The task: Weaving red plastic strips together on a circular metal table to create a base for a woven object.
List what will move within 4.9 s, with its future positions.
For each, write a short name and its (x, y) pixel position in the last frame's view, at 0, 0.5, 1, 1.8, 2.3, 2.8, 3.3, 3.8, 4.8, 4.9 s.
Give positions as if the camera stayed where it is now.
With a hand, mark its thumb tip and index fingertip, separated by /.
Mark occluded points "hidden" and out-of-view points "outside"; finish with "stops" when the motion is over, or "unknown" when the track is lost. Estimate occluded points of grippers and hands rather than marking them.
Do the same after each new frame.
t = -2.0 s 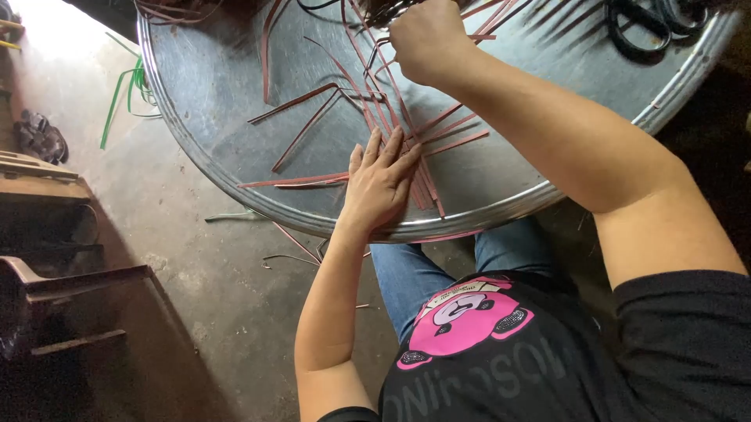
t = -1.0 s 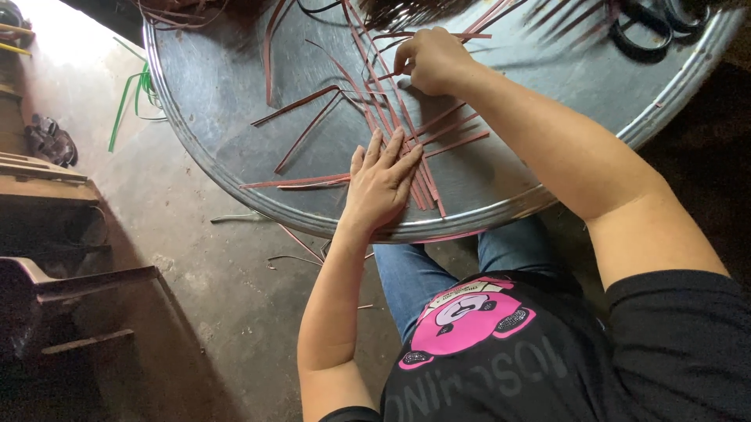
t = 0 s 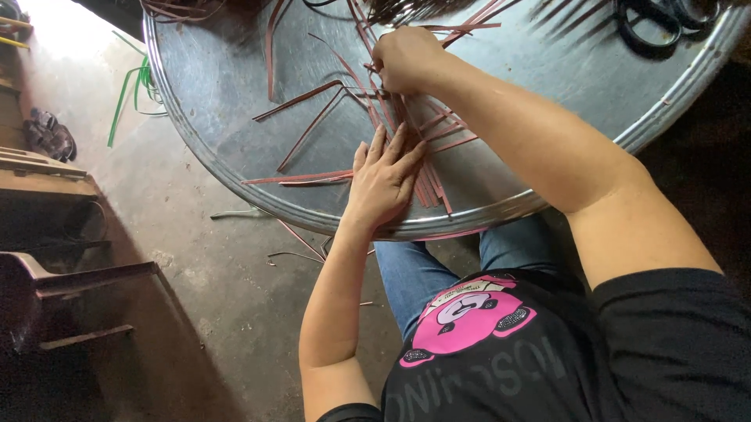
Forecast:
long red plastic strip: (469, 26) (467, 26) (467, 28) (488, 37) (487, 35) (488, 47) (480, 77) (470, 86) (489, 85) (501, 80)
right hand: (389, 73)/(384, 74) (405, 75)/(401, 74) (412, 74)/(408, 77) (383, 83)/(393, 63) (407, 79)/(374, 67) (408, 80)/(388, 73) (402, 71)/(385, 64) (409, 76)/(392, 72) (429, 89)/(399, 105) (419, 96)/(399, 102)

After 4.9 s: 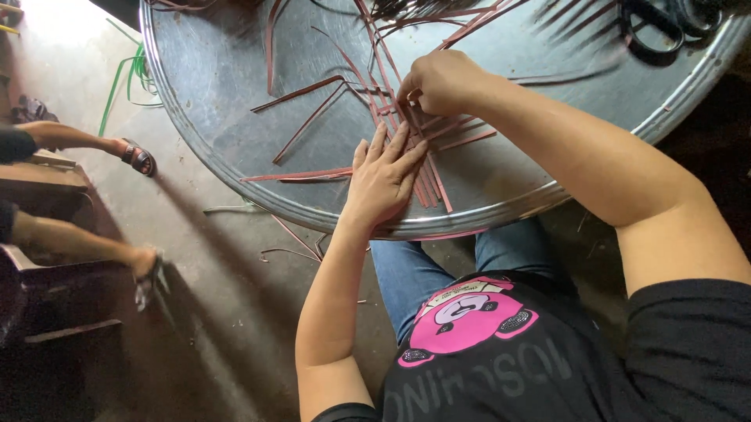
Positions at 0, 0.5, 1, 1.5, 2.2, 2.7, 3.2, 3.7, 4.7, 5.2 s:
long red plastic strip: (505, 81) (504, 85) (509, 93) (504, 72) (504, 77) (496, 79) (488, 82) (487, 74) (462, 40) (456, 61)
right hand: (422, 94)/(402, 100) (415, 96)/(410, 98) (420, 90)/(414, 94) (419, 82)/(413, 86) (409, 87)/(409, 76) (388, 101)/(388, 104) (369, 103)/(377, 102) (380, 101)/(381, 94) (436, 65)/(430, 65) (432, 79)/(426, 85)

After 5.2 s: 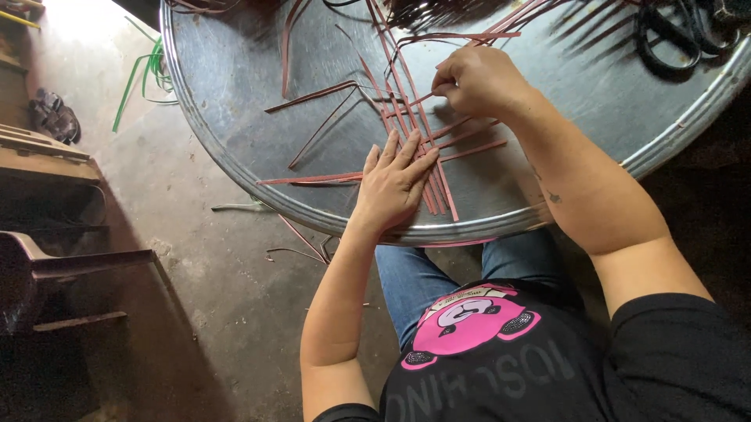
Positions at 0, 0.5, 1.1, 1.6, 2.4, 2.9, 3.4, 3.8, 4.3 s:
long red plastic strip: (469, 70) (457, 86) (442, 100) (432, 109) (406, 119) (389, 134) stops
right hand: (444, 87)/(438, 93) (451, 86)/(445, 89) (442, 82)/(440, 75) (467, 96)/(459, 98) (462, 94)/(462, 82) (438, 107)/(431, 113) (456, 105)/(449, 102) (452, 102)/(444, 110) (452, 100)/(442, 111)

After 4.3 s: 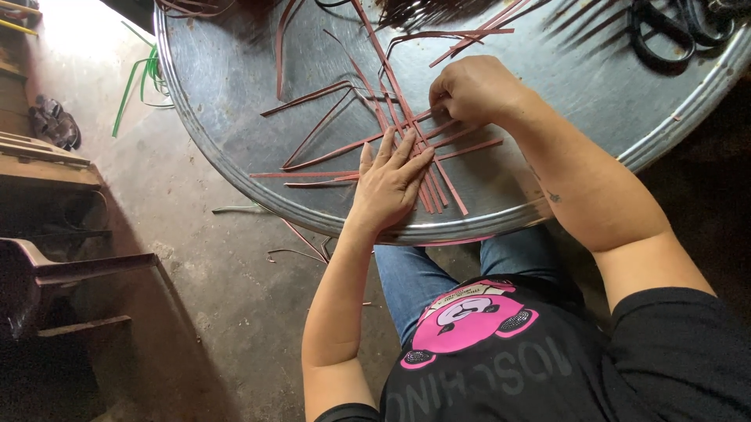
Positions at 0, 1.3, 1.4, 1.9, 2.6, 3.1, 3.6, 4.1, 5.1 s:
left hand: (424, 173)/(434, 150) (412, 184)/(425, 153) (412, 185)/(424, 153) (416, 181)/(426, 152) (403, 163)/(390, 129) (395, 157)/(381, 134) (395, 160)/(383, 139) (395, 158)/(385, 142) (430, 171)/(418, 138)
right hand: (446, 98)/(437, 109) (410, 143)/(399, 131) (410, 144)/(402, 134) (411, 142)/(403, 133) (413, 133)/(404, 130) (415, 136)/(405, 127) (413, 138)/(410, 129) (413, 137)/(412, 130) (446, 111)/(453, 106)

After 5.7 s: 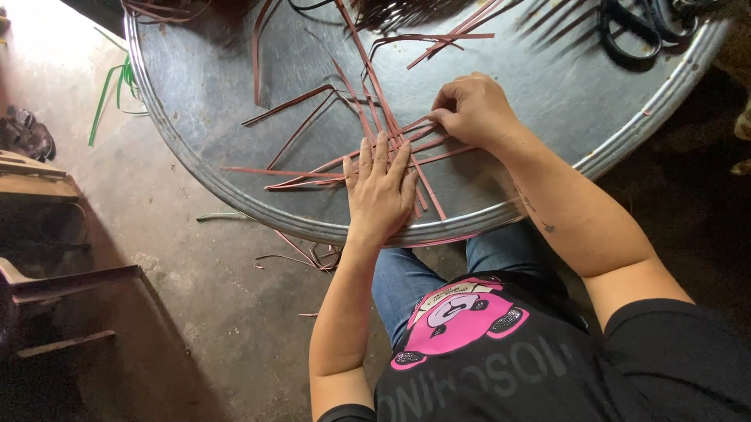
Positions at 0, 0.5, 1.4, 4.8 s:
creased red plastic strip: (460, 30) (460, 30) (476, 43) hidden
thin red plastic strip: (481, 19) (481, 19) (489, 37) hidden
left hand: (415, 174)/(408, 142) (418, 178)/(406, 146) (394, 170)/(390, 148) (404, 170)/(400, 158)
right hand: (429, 115)/(437, 116) (453, 72)/(460, 59) (490, 34)/(480, 36) unknown

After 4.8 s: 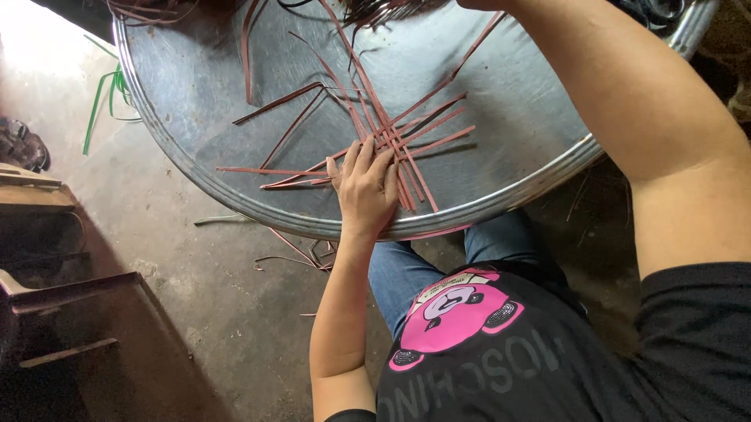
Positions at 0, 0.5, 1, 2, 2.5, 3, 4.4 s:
creased red plastic strip: hidden hidden (464, 38) (447, 83) (441, 81) (438, 81) (428, 92)
left hand: (396, 164)/(392, 152) (397, 164)/(391, 152) (395, 161)/(394, 149) (388, 146)/(385, 121) stops

